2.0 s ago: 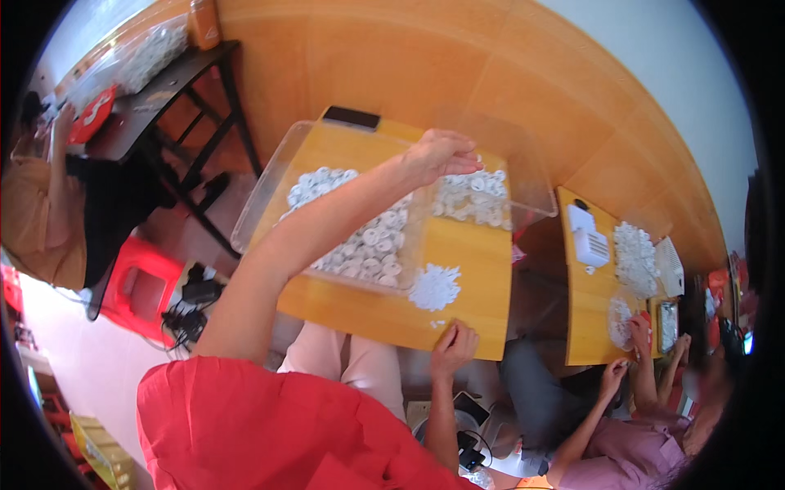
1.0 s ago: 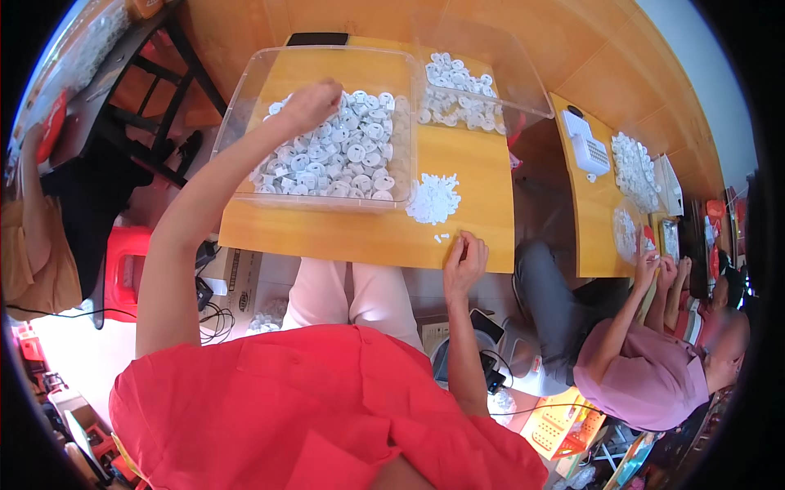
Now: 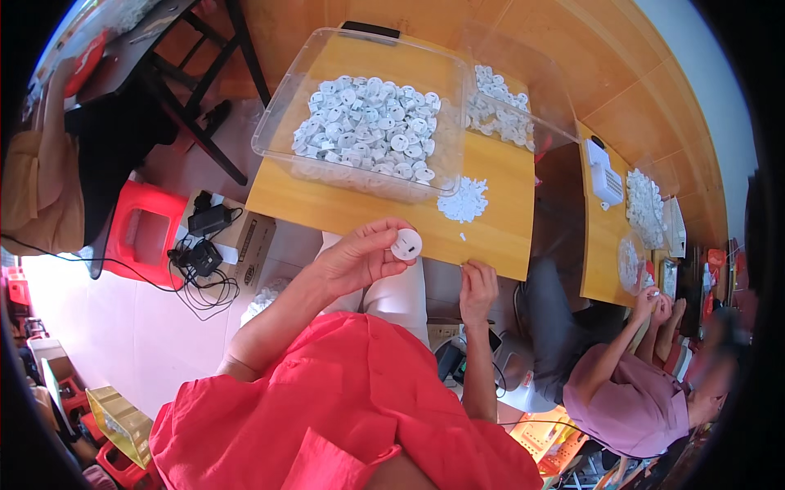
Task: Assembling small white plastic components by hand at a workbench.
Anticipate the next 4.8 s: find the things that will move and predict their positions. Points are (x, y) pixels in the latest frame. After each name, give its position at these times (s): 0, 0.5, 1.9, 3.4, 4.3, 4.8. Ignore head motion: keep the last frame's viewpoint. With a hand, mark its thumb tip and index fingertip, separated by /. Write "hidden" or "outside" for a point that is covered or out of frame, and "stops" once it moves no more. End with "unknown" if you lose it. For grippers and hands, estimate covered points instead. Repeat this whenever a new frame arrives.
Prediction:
white round plastic disc: (406, 245) (415, 255) (415, 260) (420, 262) (529, 96) hidden
small white plastic pin: (458, 246) (442, 262) hidden hidden hidden hidden
left hand: (390, 230)/(408, 228) (401, 245)/(414, 238) (412, 264)/(417, 250) (410, 263)/(420, 252) (396, 255)/(466, 227) unknown
right hand: (465, 271)/(468, 264) (448, 270)/(454, 267) (424, 270)/(429, 268) (424, 271)/(431, 265) (524, 109)/(539, 100) unknown

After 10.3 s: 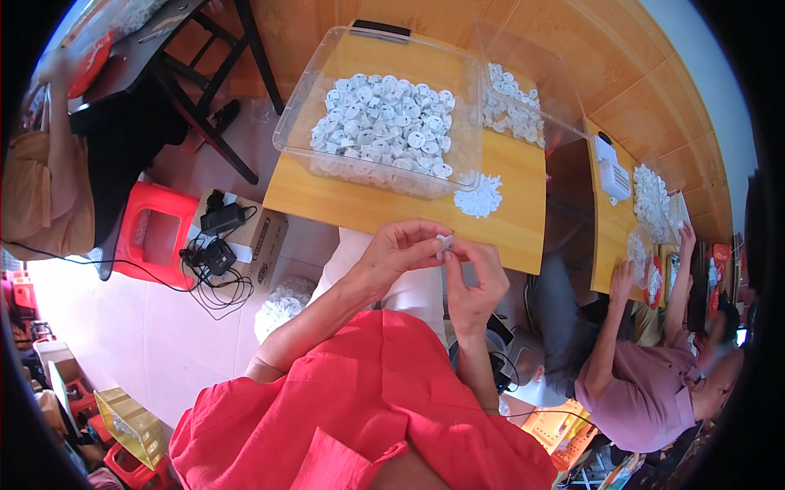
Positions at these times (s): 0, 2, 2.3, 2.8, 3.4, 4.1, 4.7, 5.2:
white round plastic disc: (444, 244) (447, 211) hidden hidden hidden hidden hidden hidden
left hand: (438, 243)/(449, 232) (437, 210)/(448, 201) (491, 87)/(492, 92) (491, 86)/(489, 94) (434, 151)/(438, 140) (440, 127)/(430, 117) (386, 255)/(379, 239) (386, 272)/(382, 254)
right hand: (452, 254)/(456, 247) (484, 238)/(480, 237) (494, 233)/(492, 230) (490, 234)/(489, 230) (489, 231)/(489, 228) (496, 229)/(497, 223) (497, 237)/(503, 226) (483, 248)/(491, 235)

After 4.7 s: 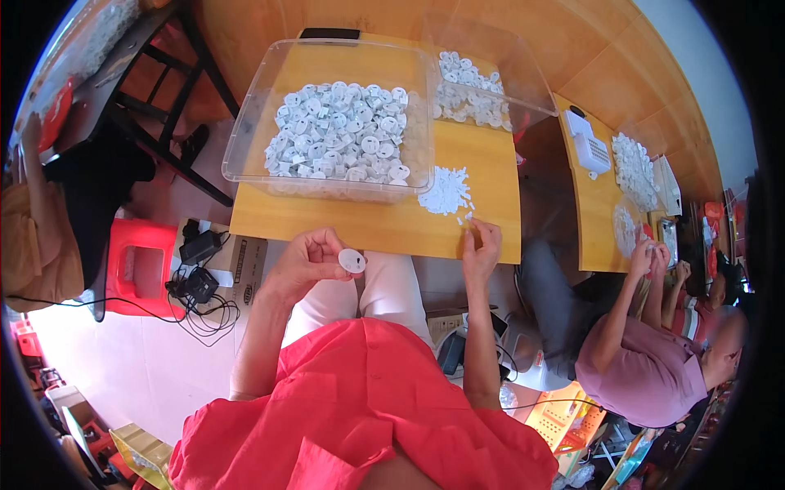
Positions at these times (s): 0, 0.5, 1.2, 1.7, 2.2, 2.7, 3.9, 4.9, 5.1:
white round plastic disc: (352, 261) (359, 275) (371, 268) (376, 271) (387, 273) (389, 278) (397, 275) stops
small white plastic pin: (460, 220) (459, 225) (442, 243) (425, 260) (403, 269) hidden hidden hidden hidden
left hand: (346, 271)/(339, 255) (351, 287)/(346, 269) (362, 278)/(359, 259) (367, 281)/(364, 263) (380, 285)/(376, 264) (384, 288)/(380, 269) (392, 285)/(390, 268) stops
right hand: (471, 232)/(475, 220) (457, 246)/(463, 231) (451, 264)/(451, 254) (426, 264)/(430, 257) (409, 277)/(409, 269) (405, 282)/(406, 277) (414, 275)/(417, 274) stops

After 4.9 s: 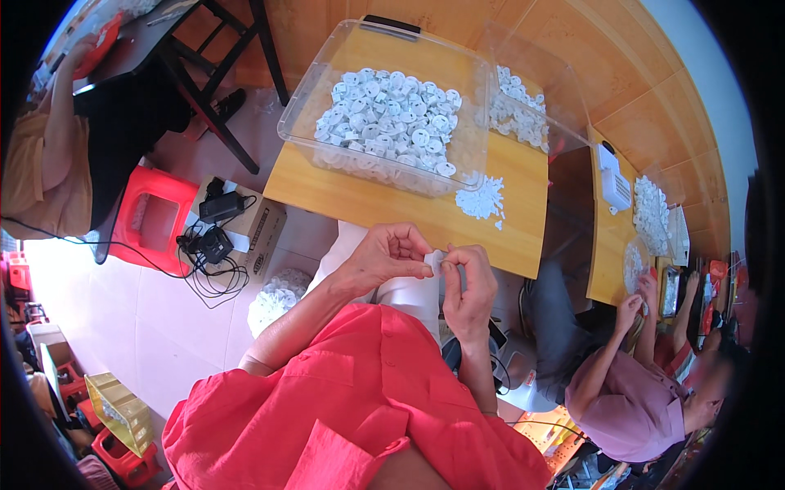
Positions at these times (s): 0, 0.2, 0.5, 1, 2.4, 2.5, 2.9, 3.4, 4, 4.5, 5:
white round plastic disc: hidden hidden hidden hidden hidden hidden hidden (427, 145) (435, 231) (432, 238) (436, 243)
small white plastic pin: hidden hidden hidden hidden hidden hidden hidden (478, 232) (469, 245) (461, 257) (450, 254)
left hand: (426, 270)/(427, 255) (426, 271)/(427, 257) (427, 274)/(428, 260) (429, 266)/(430, 251) (440, 129)/(438, 117) (436, 131)/(438, 117) (435, 113)/(435, 103) (418, 148)/(425, 132) (417, 226)/(436, 216) (416, 232)/(434, 223) (422, 240)/(438, 229)
right hand: (452, 261)/(454, 263) (452, 262)/(453, 264) (451, 265)/(454, 266) (452, 260)/(452, 258) (499, 242)/(500, 235) (501, 241)/(503, 234) (500, 242)/(505, 232) (480, 249)/(489, 236) (464, 263)/(468, 253) (470, 252)/(469, 251) (453, 259)/(457, 250)

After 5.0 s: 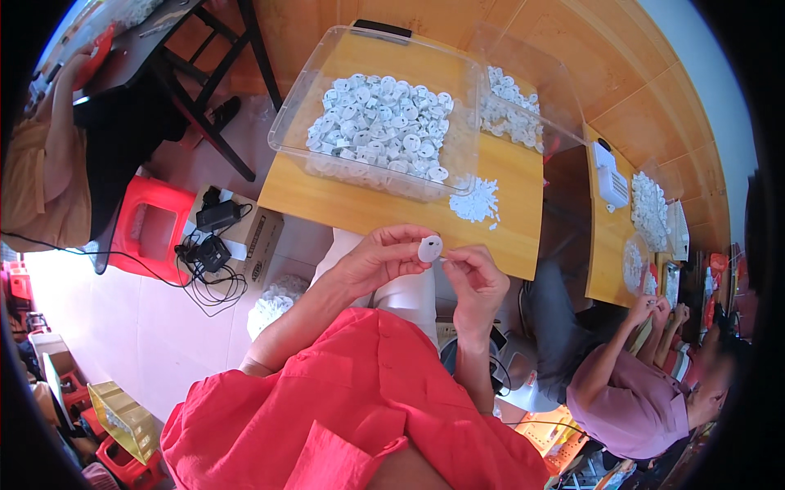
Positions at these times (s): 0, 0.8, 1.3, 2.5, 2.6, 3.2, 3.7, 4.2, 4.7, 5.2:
white round plastic disc: (429, 249) (433, 251) (436, 251) (438, 251) (440, 248) (516, 101) hidden hidden hidden hidden
white round plastic disc: hidden hidden hidden hidden hidden hidden hidden hidden (409, 178) (403, 251)
left hand: (414, 246)/(431, 234) (424, 255)/(435, 238) (427, 259)/(437, 242) (428, 257)/(437, 241) (429, 250)/(439, 234) (511, 95)/(510, 93) (444, 91)/(444, 91) (416, 97)/(414, 93) (403, 165)/(393, 163) (398, 241)/(396, 239)
right hand: (447, 264)/(450, 255) (443, 260)/(449, 256) (447, 262)/(453, 258) (446, 261)/(452, 260) (455, 256)/(458, 255) (478, 240)/(479, 238) (479, 242)/(480, 240) (477, 238)/(479, 237) (486, 243)/(494, 232) (474, 254)/(488, 239)

